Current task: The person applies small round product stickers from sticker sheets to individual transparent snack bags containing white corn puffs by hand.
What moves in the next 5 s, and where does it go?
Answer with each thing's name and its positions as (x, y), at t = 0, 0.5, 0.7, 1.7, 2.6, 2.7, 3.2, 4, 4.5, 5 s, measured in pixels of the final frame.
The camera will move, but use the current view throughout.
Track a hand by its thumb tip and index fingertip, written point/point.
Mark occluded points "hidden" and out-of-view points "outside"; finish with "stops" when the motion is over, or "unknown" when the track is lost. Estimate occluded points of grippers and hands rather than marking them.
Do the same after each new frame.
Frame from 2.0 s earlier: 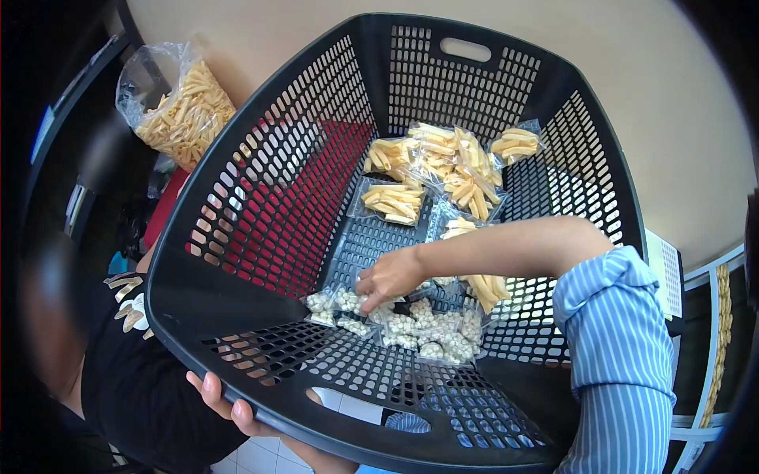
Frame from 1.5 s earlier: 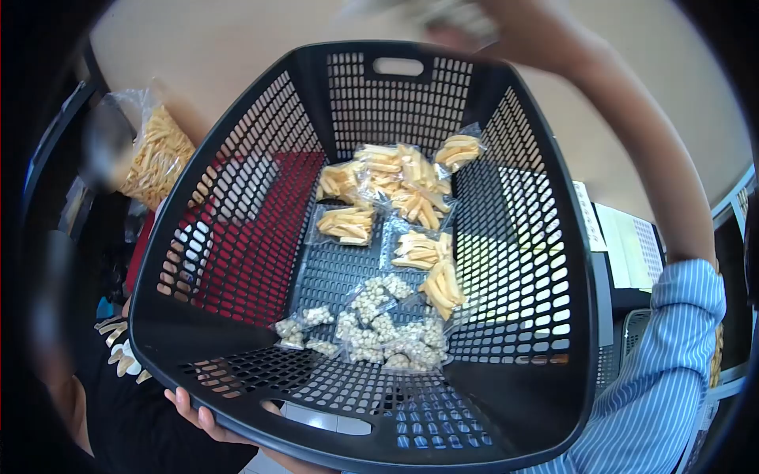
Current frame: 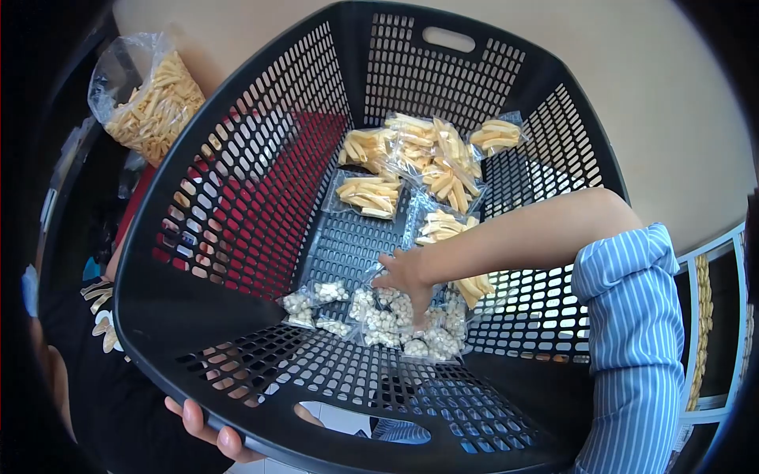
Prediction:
large black plastic basket: (379, 237) (374, 241) (375, 239) (375, 237) (443, 234) (444, 230) (429, 231) (359, 248) (328, 246) (351, 238)
bunch of white corn puff bags: (397, 296) (404, 298) (403, 295) (400, 296) (609, 123) hidden hidden hidden hidden hidden
bunch of white corn puff bags: (436, 334) (436, 334) (436, 334) (436, 334) (436, 334) (436, 334) (436, 334) (431, 331) (425, 338) (410, 333)
left hand: (269, 408)/(208, 433) (254, 399)/(218, 437) (232, 414)/(190, 428) (211, 432)/(179, 422) (249, 392)/(215, 426) (260, 405)/(217, 429) (265, 400)/(215, 415) (275, 414)/(213, 425) (257, 426)/(222, 431) (247, 429)/(211, 428)
right hand: (417, 331)/(371, 277) (449, 308)/(378, 297) (446, 302)/(380, 295) (415, 301)/(396, 305) (608, 117)/(610, 102) (585, 146)/(587, 133) (585, 130)/(588, 116) (394, 347)/(408, 297) (395, 359)/(401, 323) (393, 349)/(381, 319)

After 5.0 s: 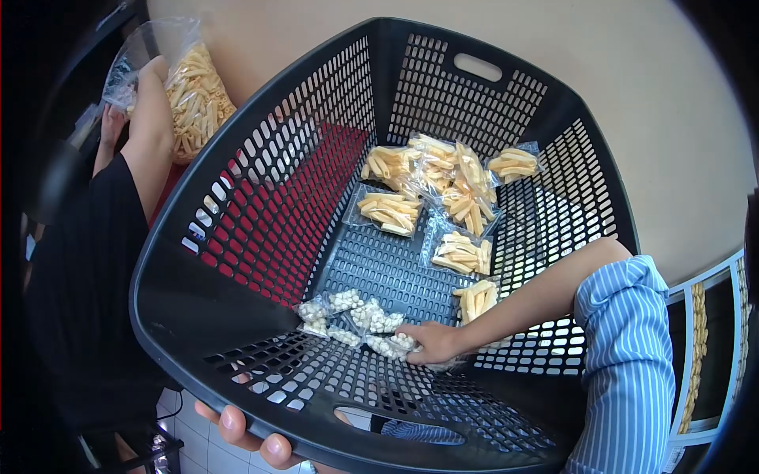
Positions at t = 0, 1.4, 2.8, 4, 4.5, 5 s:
large black plastic basket: (391, 251) (438, 256) hidden hidden hidden hidden
bunch of white corn puff bags: (421, 348) (599, 181) hidden hidden hidden hidden
bunch of white corn puff bags: (362, 320) (362, 320) (362, 320) (362, 320) (351, 331) (346, 326)
left hand: (268, 435)/(231, 433) (343, 460)/(297, 467) unknown
right hand: (405, 362)/(394, 333) (607, 179)/(595, 170) (560, 151)/(547, 142) (433, 251)/(426, 231) (403, 335)/(335, 334) (373, 338)/(326, 335)

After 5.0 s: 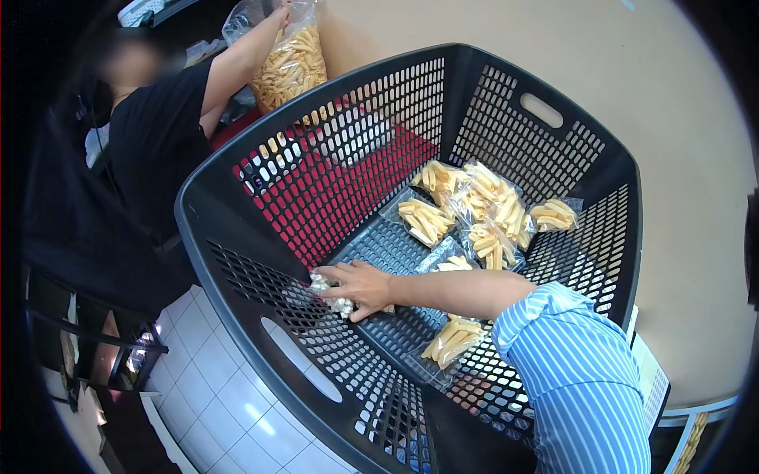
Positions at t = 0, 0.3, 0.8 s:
bunch of white corn puff bags: (343, 300) (346, 289) (369, 302)
right hand: (359, 319)/(319, 294) (347, 299)/(328, 284) (388, 313)/(355, 290)

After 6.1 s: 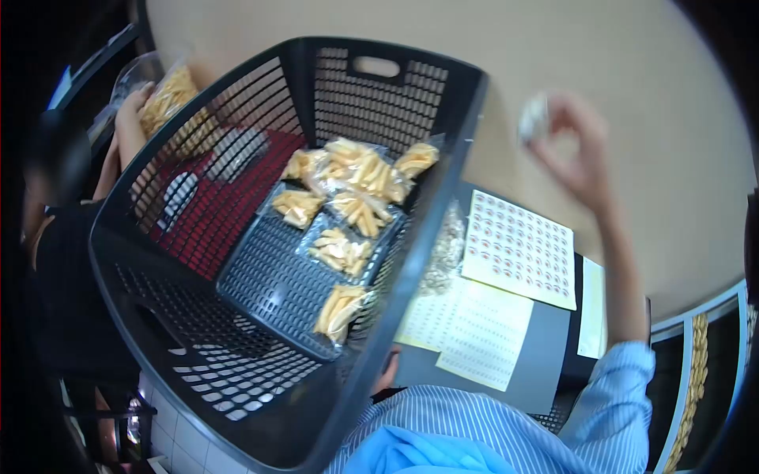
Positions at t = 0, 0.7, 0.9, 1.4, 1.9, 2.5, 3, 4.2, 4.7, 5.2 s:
large black plastic basket: (291, 249) (393, 225) stops
small clear bag of white corn puffs: (535, 120) (486, 308) (485, 308) (490, 308) (485, 306) (473, 314) (474, 317) (474, 318) (476, 314) (475, 304)
small white sticker: hidden hidden hidden hidden hidden hidden hidden (499, 311) (515, 304) (495, 299)
left hand: (379, 356)/(381, 352) (477, 306)/(475, 291) (481, 300)/(481, 300) (488, 309)/(489, 305) (478, 299)/(477, 299) (472, 293)/(476, 299) (471, 296)/(480, 302) (472, 296)/(480, 302) (477, 298)/(478, 294) (476, 297)/(474, 293)
right hand: (520, 143)/(527, 117) (476, 313)/(492, 314) (480, 314)/(492, 311) (496, 308)/(497, 306) (495, 308)/(496, 304) (507, 311)/(516, 298) (496, 317)/(504, 305) (498, 316)/(504, 311) (516, 307)/(518, 305) (494, 305)/(500, 289)

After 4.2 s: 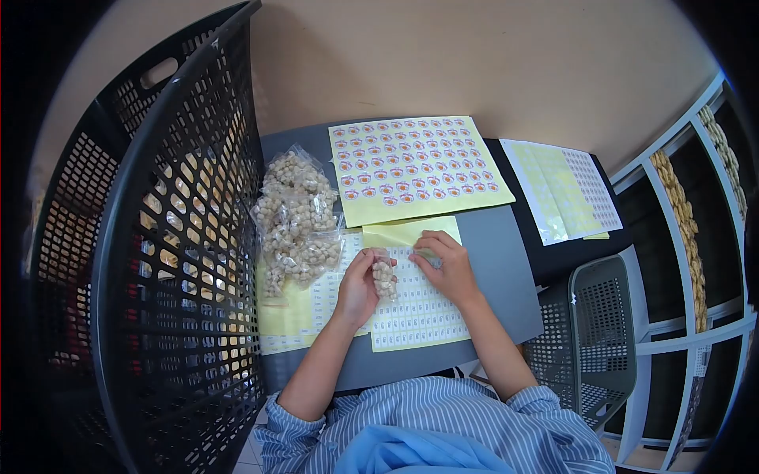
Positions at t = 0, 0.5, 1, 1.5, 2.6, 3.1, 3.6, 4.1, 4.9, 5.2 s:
small clear bag of white corn puffs: (384, 276) (382, 270) (374, 260) (381, 264) (380, 266) (615, 309) hidden hidden hidden hidden
small clear bag of white corn puffs: hidden hidden hidden hidden (297, 216) (297, 216) (293, 222) (379, 236) (382, 256) (384, 253)
small white sticker: (414, 251) (425, 234) (395, 241) (385, 255) (385, 255) hidden hidden hidden hidden hidden
left hand: (367, 251)/(381, 253) (372, 251)/(373, 245) (372, 250)/(367, 247) (376, 253)/(374, 250) (382, 260)/(369, 246) (317, 245)/(305, 229) (323, 240)/(312, 228) (385, 256)/(372, 255) (384, 253)/(380, 247) (370, 250)/(376, 248)
right hand: (416, 257)/(419, 248) (428, 238)/(430, 234) (397, 250)/(395, 226) (393, 256)/(405, 214) (392, 259)/(396, 228) (611, 306)/(616, 305) (588, 309)/(591, 309) (400, 233)/(399, 223) (393, 252)/(392, 245) (398, 247)/(395, 244)

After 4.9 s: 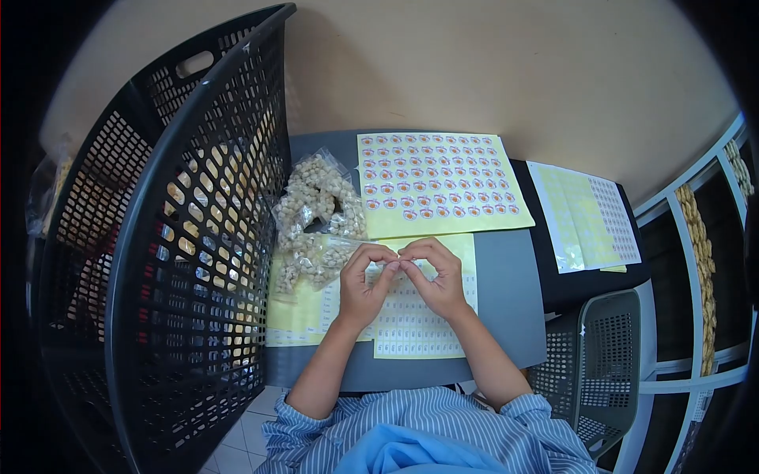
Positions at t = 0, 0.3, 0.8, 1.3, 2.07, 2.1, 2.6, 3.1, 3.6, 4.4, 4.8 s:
small clear bag of white corn puffs: (395, 267) (397, 264) (371, 264) (383, 275) (389, 276) (389, 275) (391, 276) (394, 273) (398, 276) (398, 278) (391, 280)
small white sticker: hidden hidden hidden hidden hidden hidden (421, 263) (422, 261) (406, 266) (398, 267) (405, 277)
left hand: (396, 264)/(392, 259) (383, 260)/(389, 258) (357, 242)/(372, 236) (371, 257)/(381, 247) (385, 263)/(385, 246) (384, 263)/(385, 246) (385, 269)/(387, 248) (390, 267)/(389, 250) (398, 266)/(403, 254) (399, 269)/(402, 257) (406, 282)/(404, 262)
right hand: (405, 264)/(404, 258) (411, 261)/(408, 257) (428, 274)/(430, 251) (422, 275)/(424, 256) (424, 275)/(426, 260) (424, 275)/(426, 260) (424, 270)/(425, 259) (425, 269)/(425, 262) (416, 271)/(421, 270) (409, 274)/(407, 260) (414, 287)/(425, 251)

